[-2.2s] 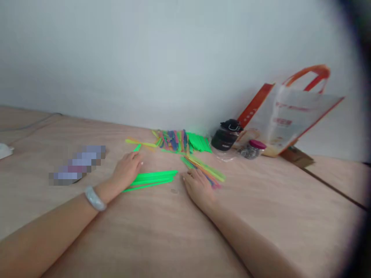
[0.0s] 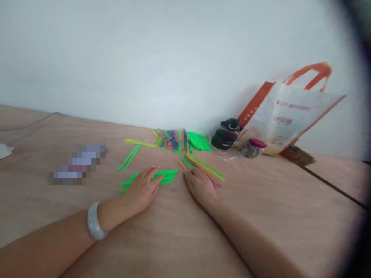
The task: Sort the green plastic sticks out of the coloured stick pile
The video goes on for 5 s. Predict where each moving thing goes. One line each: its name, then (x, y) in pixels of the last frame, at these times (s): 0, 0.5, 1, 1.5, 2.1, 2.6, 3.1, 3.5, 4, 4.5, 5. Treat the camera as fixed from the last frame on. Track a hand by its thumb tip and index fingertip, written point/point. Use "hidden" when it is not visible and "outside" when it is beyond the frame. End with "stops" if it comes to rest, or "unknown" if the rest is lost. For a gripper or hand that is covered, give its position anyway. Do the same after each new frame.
green plastic stick: (128, 158) (128, 158) (129, 157) (163, 178) (147, 191) (149, 194) (142, 187) hidden hidden hidden hidden
yellow propeller blade: (140, 143) (140, 143) (141, 143) (185, 172) (176, 179) (191, 170) (190, 169) hidden hidden hidden hidden
green plastic stick: (132, 158) (132, 158) (132, 158) (132, 158) (132, 158) (132, 158) (132, 158) (134, 154) (155, 162) (149, 191) (147, 193)
yellow propeller blade: hidden hidden hidden (143, 142) (143, 142) (143, 142) (143, 142) (144, 143) (175, 151) (174, 182) (187, 177)
left hand: (157, 185)/(164, 178) (156, 180)/(162, 173) (126, 157)/(128, 157) (160, 181)/(165, 179) (165, 185)/(165, 187) (164, 189)/(167, 188) (157, 184)/(163, 179) (136, 162)/(138, 159) (145, 168)/(152, 164) (162, 188)/(165, 187) (162, 187)/(162, 190)
right hand: (188, 176)/(185, 177) (191, 172)/(189, 171) (188, 175)/(185, 175) (185, 172)/(181, 176) (176, 182)/(172, 184) (192, 171)/(188, 170) (191, 173)/(189, 176) (190, 173)/(188, 174) (195, 165)/(187, 167) (173, 183)/(170, 182) (186, 172)/(185, 178)

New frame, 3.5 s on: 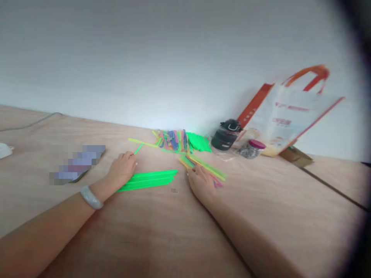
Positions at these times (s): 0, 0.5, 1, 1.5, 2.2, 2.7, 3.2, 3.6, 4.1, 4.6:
bunch of green sticks: (151, 180) (151, 180) (151, 180) (151, 180) (150, 176) (154, 175) (160, 172) stops
green plastic stick: (134, 154) (155, 162) (148, 191) (147, 192) (139, 181) hidden hidden hidden hidden hidden
yellow propeller blade: (144, 144) (175, 152) (174, 183) (186, 178) (188, 168) hidden hidden hidden hidden hidden
left hand: (136, 162)/(138, 159) (145, 168)/(152, 164) (162, 188)/(165, 187) (162, 187)/(161, 190) (158, 180)/(163, 174) (147, 178)/(143, 164) (160, 171)/(156, 162) (137, 154)/(139, 154) (160, 234)/(173, 200) (160, 230)/(173, 199)
right hand: (189, 174)/(188, 175) (194, 166)/(187, 168) (173, 184)/(170, 183) (185, 172)/(184, 178) (189, 174)/(186, 176) (227, 164)/(219, 167) unknown

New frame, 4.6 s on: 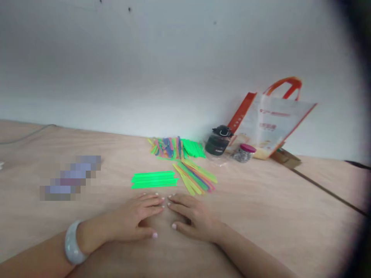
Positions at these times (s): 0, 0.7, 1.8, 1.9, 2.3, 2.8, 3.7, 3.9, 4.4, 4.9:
green plastic stick: hidden hidden hidden hidden (154, 178) (152, 187) (147, 189) (146, 190) (151, 188) (120, 165)
green propeller blade: hidden hidden hidden hidden (201, 169) (178, 179) (173, 177) (173, 178) (177, 177) (129, 153)
left hand: (154, 240)/(167, 208) (155, 238)/(167, 208) (160, 179)/(159, 180) (159, 178)/(159, 179) (159, 180)/(164, 177) (161, 184)/(166, 181) (161, 185)/(166, 184) (161, 186)/(166, 184) (160, 188)/(168, 181) (122, 162)/(126, 162)
right hand: (176, 227)/(168, 207) (176, 222)/(169, 205) (203, 171)/(200, 170) (203, 172)/(201, 170) (207, 169)/(203, 166) (178, 181)/(173, 177) (174, 184)/(169, 178) (174, 185)/(169, 179) (177, 182)/(172, 175) (192, 172)/(188, 170)

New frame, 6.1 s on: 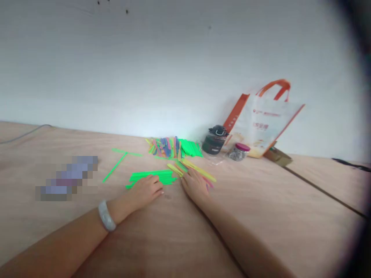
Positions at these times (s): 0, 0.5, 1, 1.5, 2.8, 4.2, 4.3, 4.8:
green plastic stick: (148, 185) (148, 185) (148, 187) (146, 189) (115, 168) (114, 174) stops
yellow propeller blade: (182, 175) (177, 174) (172, 177) (170, 179) (122, 155) stops
left hand: (163, 191)/(161, 190) (162, 189)/(162, 188) (162, 185)/(168, 182) (160, 185)/(166, 182) (121, 163)/(124, 161) (162, 186)/(167, 181) (162, 186)/(168, 180) (159, 186)/(164, 184)
right hand: (183, 177)/(184, 180) (183, 178)/(180, 176) (175, 181)/(170, 185) (172, 184)/(164, 182) (170, 188)/(165, 188) (171, 180)/(169, 185) (170, 180)/(170, 186) (170, 186)/(163, 184)

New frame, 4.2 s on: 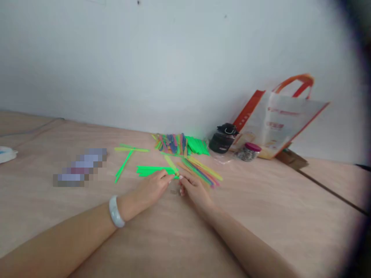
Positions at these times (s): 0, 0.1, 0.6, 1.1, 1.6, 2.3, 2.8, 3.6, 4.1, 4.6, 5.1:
green plastic stick: (155, 183) (155, 183) (152, 185) (149, 165) (124, 163) (124, 167) hidden hidden hidden hidden hidden
yellow propeller blade: (178, 175) (177, 174) (174, 176) (164, 155) (132, 149) (132, 149) (132, 149) (132, 149) (132, 149) hidden hidden
green plastic stick: hidden hidden hidden hidden hidden (159, 179) (159, 184) (156, 183) (155, 183) (125, 162) (123, 167)
orange propeller blade: hidden hidden hidden hidden hidden (189, 173) (190, 174) (180, 176) (179, 175) (133, 150) (132, 150)
left hand: (169, 181)/(175, 177) (169, 181)/(175, 177) (166, 181)/(171, 180) (155, 170)/(164, 164) (130, 158)/(132, 156) (168, 186)/(169, 181) (171, 185)/(170, 185) (169, 183)/(177, 178) (170, 185)/(177, 179) (132, 155)/(135, 153) (154, 170)/(156, 164)
right hand: (178, 176)/(177, 181) (178, 176)/(177, 182) (177, 182)/(170, 180) (183, 173)/(179, 166) (194, 172)/(192, 171) (193, 175)/(191, 175) (192, 175)/(192, 177) (182, 177)/(177, 175) (182, 178)/(175, 176) (189, 171)/(185, 170) (198, 171)/(196, 171)

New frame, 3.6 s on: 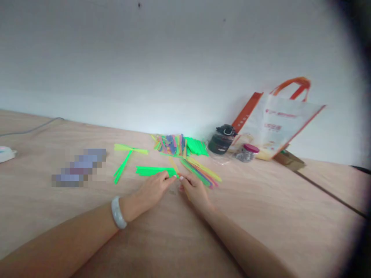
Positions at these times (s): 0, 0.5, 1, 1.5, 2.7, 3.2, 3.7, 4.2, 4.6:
green plastic stick: (155, 183) (154, 183) (124, 162) (122, 167) hidden hidden hidden hidden hidden
orange propeller blade: (179, 176) (178, 175) (132, 150) (131, 150) (131, 150) hidden hidden hidden hidden
green plastic stick: hidden hidden hidden hidden (160, 180) (158, 179) (160, 167) (164, 182) (162, 184)
green propeller blade: hidden hidden hidden hidden (194, 170) (182, 191) (181, 189) (189, 177) (186, 178)
left hand: (168, 183)/(176, 178) (169, 185)/(176, 180) (131, 156)/(134, 153) (153, 170)/(155, 164) (164, 181)/(162, 181) (163, 181)/(167, 179) (160, 170)/(166, 164) (166, 181)/(172, 180) (167, 182)/(173, 179)
right hand: (181, 177)/(176, 175) (181, 178)/(173, 176) (188, 171)/(184, 171) (197, 172)/(194, 171) (196, 173)/(194, 175) (188, 185)/(185, 185) (185, 191)/(183, 191) (187, 177)/(184, 177) (185, 180)/(181, 178)

